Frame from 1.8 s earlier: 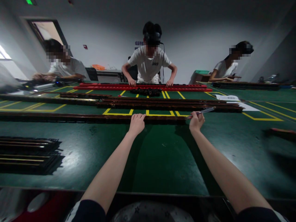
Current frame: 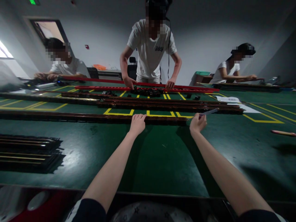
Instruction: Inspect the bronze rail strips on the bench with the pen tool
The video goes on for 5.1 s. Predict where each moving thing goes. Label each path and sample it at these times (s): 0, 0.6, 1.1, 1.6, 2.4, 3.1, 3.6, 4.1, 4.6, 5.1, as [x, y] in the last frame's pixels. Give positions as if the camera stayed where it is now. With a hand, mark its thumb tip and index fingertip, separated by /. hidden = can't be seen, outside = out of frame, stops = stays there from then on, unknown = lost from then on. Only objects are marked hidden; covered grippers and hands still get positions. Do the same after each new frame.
clear purple pen tool: [207, 113] [175, 121] [164, 121] stops
bundle of long bronze rail strips: [93, 118] [97, 118] [99, 118] [105, 118] [111, 119] [116, 119] [123, 119] [126, 120] [131, 120] [136, 120]
left hand: [143, 121]/[147, 116] [143, 121]/[147, 116] [143, 121]/[147, 115] [148, 121]/[149, 116] [149, 120]/[148, 116] stops
right hand: [198, 114]/[196, 116] [171, 117]/[168, 116] [162, 121]/[161, 121] [167, 122]/[164, 120] [166, 122]/[163, 119] [166, 123]/[164, 119] [164, 123]/[162, 121] [166, 122]/[164, 119] [162, 122]/[162, 120] [168, 123]/[164, 119]

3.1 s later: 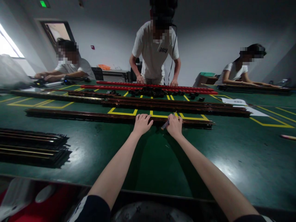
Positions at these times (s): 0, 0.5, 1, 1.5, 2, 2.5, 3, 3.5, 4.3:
bundle of long bronze rail strips: [120, 118] [126, 119] [129, 119] [135, 120] [140, 120] [142, 120] [149, 121] [149, 121] [157, 122]
right hand: [169, 124]/[167, 120] [167, 124]/[165, 121] [170, 123]/[167, 120] [165, 123]/[166, 121] [171, 123]/[167, 119] [163, 123]/[165, 121] [169, 123]/[166, 121] [163, 123]/[165, 121] [167, 124]/[164, 122]

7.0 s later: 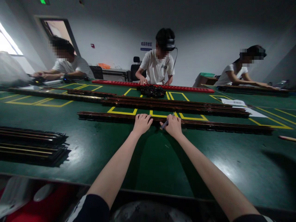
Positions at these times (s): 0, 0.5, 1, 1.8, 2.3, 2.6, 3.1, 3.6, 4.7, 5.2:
clear purple pen tool: [166, 122] [167, 122] [167, 122] [168, 122] [167, 123] [167, 124] [168, 125] [169, 126] [153, 106] [121, 93]
bundle of long bronze rail strips: [171, 123] [180, 122] [181, 123] [189, 124] [185, 124] [180, 122] [168, 118] [154, 114] [132, 106] [132, 106]
left hand: [152, 119]/[151, 116] [152, 119]/[151, 116] [152, 119]/[151, 116] [152, 118]/[151, 116] [152, 118]/[151, 116] [152, 119]/[151, 116] [153, 119]/[153, 116] [142, 117]/[147, 115] [95, 111]/[99, 112] [96, 112]/[100, 112]
right hand: [161, 122]/[166, 120] [169, 123]/[167, 120] [162, 122]/[166, 120] [170, 124]/[167, 121] [165, 124]/[165, 122] [165, 124]/[166, 122] [165, 124]/[166, 124] [164, 124]/[167, 125] [145, 105]/[146, 105] [111, 93]/[112, 101]

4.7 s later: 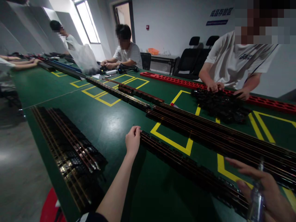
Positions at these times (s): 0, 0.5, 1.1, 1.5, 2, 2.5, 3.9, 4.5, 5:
clear purple pen tool: [257, 194] [181, 124] [162, 126] [159, 129] [160, 129] [162, 129] [169, 134] [172, 134] [174, 134]
right hand: [229, 171]/[227, 163] [166, 121]/[161, 128] [152, 127]/[153, 128] [153, 126]/[151, 130] [154, 126]/[152, 130] [156, 127]/[154, 131] [163, 132]/[161, 136] [167, 132]/[164, 136] [169, 132]/[167, 137]

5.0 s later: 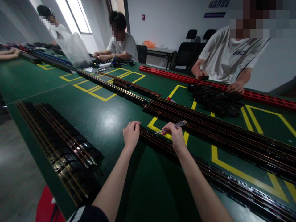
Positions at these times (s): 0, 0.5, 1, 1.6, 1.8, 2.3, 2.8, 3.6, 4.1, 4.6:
clear purple pen tool: [172, 127] [171, 127] [171, 127] [174, 130] [179, 134] [182, 137] [185, 136] stops
left hand: [137, 124]/[141, 125] [137, 124]/[141, 125] [136, 124]/[141, 125] [146, 129]/[151, 130] [150, 132]/[155, 132] [156, 134]/[157, 136] stops
right hand: [166, 126]/[164, 131] [165, 125]/[163, 130] [165, 126]/[163, 130] [166, 128]/[165, 133] [170, 131]/[169, 136] [174, 133]/[172, 139] [176, 133]/[174, 139] stops

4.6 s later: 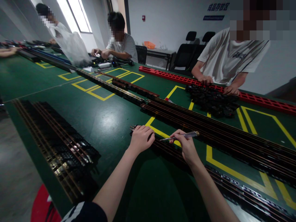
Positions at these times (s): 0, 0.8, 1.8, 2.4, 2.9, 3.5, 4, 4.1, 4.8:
clear purple pen tool: [182, 136] [187, 138] [194, 142] [194, 142] [196, 142] [196, 141] [196, 141] [196, 141] [191, 141]
bundle of long bronze rail strips: [199, 173] [199, 173] [199, 173] [199, 173] [199, 173] [199, 173] [199, 173] [199, 173] [196, 165]
left hand: [153, 133]/[153, 136] [158, 136]/[157, 139] [163, 139]/[162, 141] [163, 139]/[162, 142] [163, 139]/[162, 142] [163, 139]/[162, 142] [164, 139]/[163, 142] [165, 140]/[165, 143] [162, 137]/[161, 140]
right hand: [173, 133]/[172, 138] [178, 135]/[176, 141] [186, 139]/[183, 145] [186, 139]/[184, 145] [188, 139]/[185, 145] [188, 139]/[185, 145] [188, 139]/[186, 145] [187, 139]/[186, 145] [182, 138]/[179, 144]

